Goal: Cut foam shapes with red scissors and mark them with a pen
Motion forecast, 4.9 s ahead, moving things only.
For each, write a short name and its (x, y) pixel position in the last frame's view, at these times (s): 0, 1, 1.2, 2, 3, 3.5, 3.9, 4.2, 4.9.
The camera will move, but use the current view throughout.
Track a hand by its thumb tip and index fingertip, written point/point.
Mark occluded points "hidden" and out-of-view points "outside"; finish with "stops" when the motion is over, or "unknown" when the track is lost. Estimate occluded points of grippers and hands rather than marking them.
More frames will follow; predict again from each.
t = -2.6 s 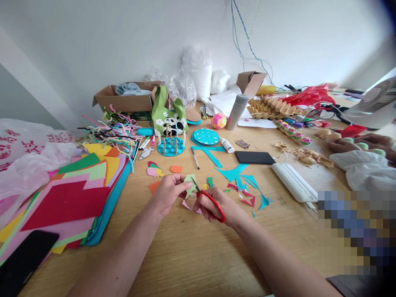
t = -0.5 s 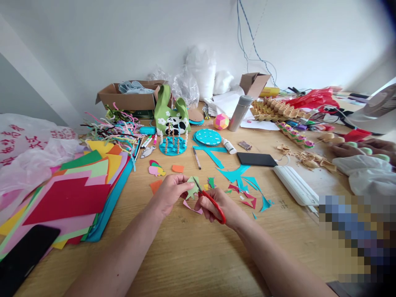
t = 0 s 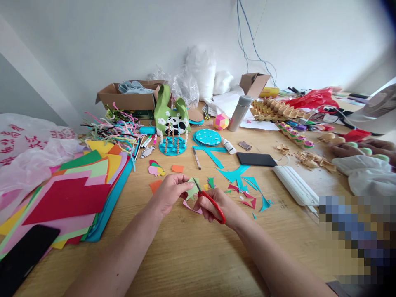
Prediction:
light green foam shape: (192, 187) (191, 189) (191, 190) (190, 190) (190, 191) (189, 192) (190, 189) (189, 182) (185, 177)

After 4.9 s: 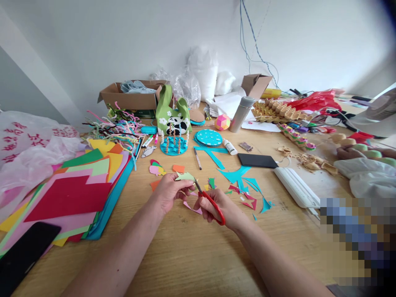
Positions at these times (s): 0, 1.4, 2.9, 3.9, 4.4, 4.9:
light green foam shape: (186, 177) (187, 178) (190, 185) (193, 191) stops
right hand: (194, 203)/(203, 212) (194, 202)/(203, 212) (197, 197)/(199, 212) (204, 196)/(197, 214) stops

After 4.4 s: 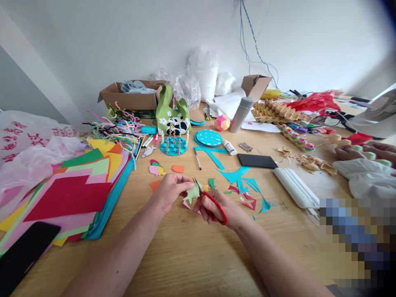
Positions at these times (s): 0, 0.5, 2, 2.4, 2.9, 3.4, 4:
red-handled scissors: (209, 198) (209, 198) (215, 188) (195, 211) (215, 206) (224, 183) (219, 185)
light green foam shape: (193, 191) (193, 191) (187, 184) (172, 169) (140, 156) (147, 160) (153, 166)
pink foam scrap: (191, 208) (191, 208) (191, 208) (186, 210) (203, 210) (207, 207) (207, 207)
left hand: (197, 184)/(194, 187) (198, 184)/(195, 187) (192, 177)/(189, 179) (174, 163)/(170, 163) (141, 150)/(138, 150) (145, 159)/(143, 161) (147, 168)/(147, 165)
right hand: (202, 198)/(197, 214) (201, 196)/(197, 213) (204, 185)/(203, 200) (185, 213)/(190, 208) (201, 204)/(207, 203) (210, 176)/(212, 179) (208, 179)/(211, 183)

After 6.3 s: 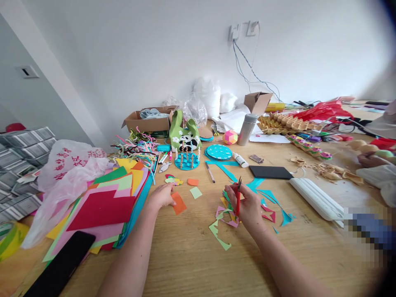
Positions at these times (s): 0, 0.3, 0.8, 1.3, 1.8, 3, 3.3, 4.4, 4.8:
red-handled scissors: (238, 196) (235, 198) (233, 197) (230, 201) (221, 207) stops
orange foam rectangle: (178, 203) (182, 194) (206, 191) (202, 178) (203, 180) stops
left hand: (174, 205)/(174, 194) (180, 195)/(180, 194) (205, 190)/(204, 188) (211, 185)/(206, 186) (212, 186)/(207, 188) (213, 187)/(208, 191) (213, 188)/(209, 191) stops
right hand: (226, 188)/(229, 194) (222, 190)/(224, 195) (217, 196)/(216, 192) (219, 190)/(214, 199) (209, 198)/(207, 211) (208, 197)/(207, 213) stops

